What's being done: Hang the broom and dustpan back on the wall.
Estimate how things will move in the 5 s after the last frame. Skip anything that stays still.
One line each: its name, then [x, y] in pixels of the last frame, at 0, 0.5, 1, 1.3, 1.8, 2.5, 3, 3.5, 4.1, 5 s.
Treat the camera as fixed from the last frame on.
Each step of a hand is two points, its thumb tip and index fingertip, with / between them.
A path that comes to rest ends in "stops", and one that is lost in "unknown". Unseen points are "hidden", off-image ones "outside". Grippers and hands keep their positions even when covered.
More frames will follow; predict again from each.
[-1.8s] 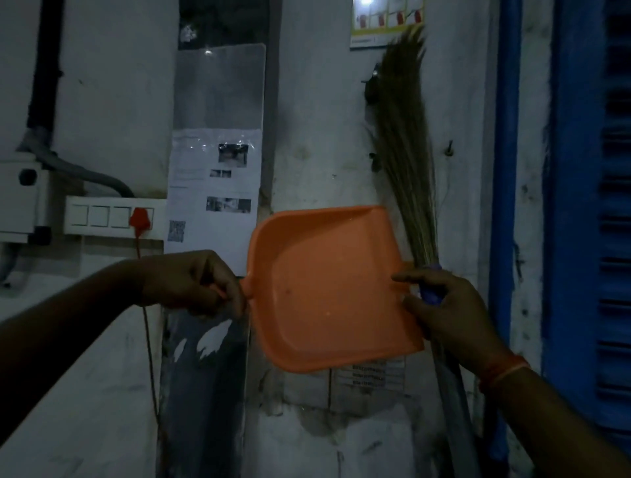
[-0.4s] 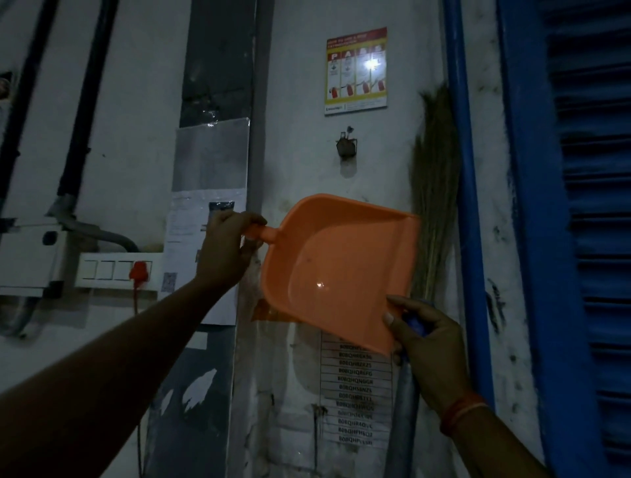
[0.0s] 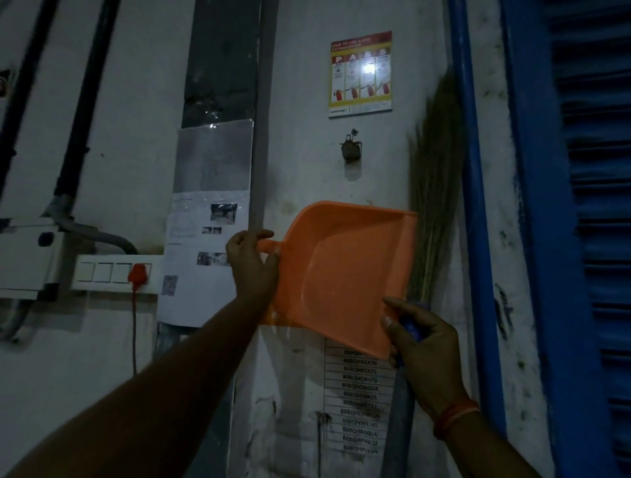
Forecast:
orange plastic dustpan: [340, 276] [345, 273] [330, 286] [320, 303] [345, 293] [358, 273] [361, 263] [360, 261] [346, 252] [334, 273]
grass broom with grey and purple handle: [416, 315] [413, 314] [422, 319] [436, 302] [442, 264] [448, 254] [441, 248] [439, 247] [419, 238] [446, 263]
left hand: [280, 250]/[271, 233] [296, 266]/[295, 253] [260, 272]/[278, 255] [262, 263]/[283, 251] [303, 231]/[331, 231] [350, 187]/[342, 168] [356, 175]/[352, 168] [343, 132]/[352, 122] [341, 134]/[352, 128] [345, 149]/[337, 126]
right hand: [384, 322]/[387, 301] [383, 319]/[386, 301] [388, 328]/[392, 307] [400, 308]/[404, 286] [408, 275]/[408, 260] [421, 264]/[416, 246] [417, 257]/[411, 240] [415, 255]/[411, 240] [397, 247]/[393, 232] [418, 264]/[416, 257]

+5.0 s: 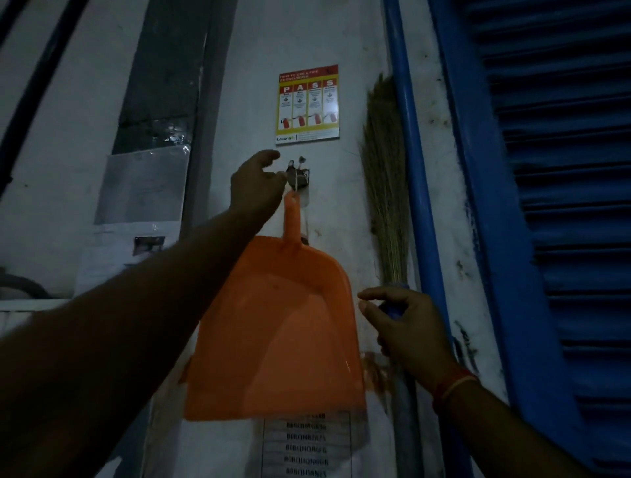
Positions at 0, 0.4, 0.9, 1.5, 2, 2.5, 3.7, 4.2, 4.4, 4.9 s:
grass broom with grey and purple handle: [394, 301] [384, 308] [334, 286] [192, 298] [156, 400] [195, 424] outside [330, 414] [345, 405] [363, 358]
left hand: [282, 174]/[273, 150] [329, 299]/[332, 281] [338, 445]/[327, 398] [94, 471]/[111, 417] outside/[49, 448] [73, 388]/[95, 352] [312, 446]/[343, 428] outside/[412, 477] [309, 424]/[348, 410] [376, 162]/[391, 130]
right hand: [363, 303]/[360, 295] [374, 296]/[349, 285] [337, 254]/[309, 245] [255, 379]/[212, 362] [212, 417]/[190, 415] [251, 464]/outside [337, 282]/[331, 240] [309, 304]/[293, 255] [327, 312]/[315, 268] [344, 356]/[327, 301]

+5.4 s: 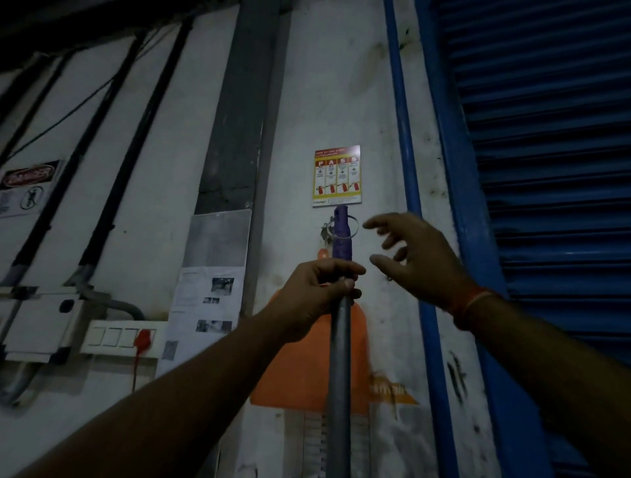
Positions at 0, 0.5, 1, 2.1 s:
grass broom with grey and purple handle: [340, 355] [311, 335] [317, 322] [326, 321]
left hand: [351, 284]/[360, 272] [317, 304]/[327, 296] [315, 295]/[324, 286] [325, 297]/[333, 287]
right hand: [372, 257]/[367, 225] [326, 224]/[325, 222] [326, 229]/[329, 234] [333, 237]/[335, 237]

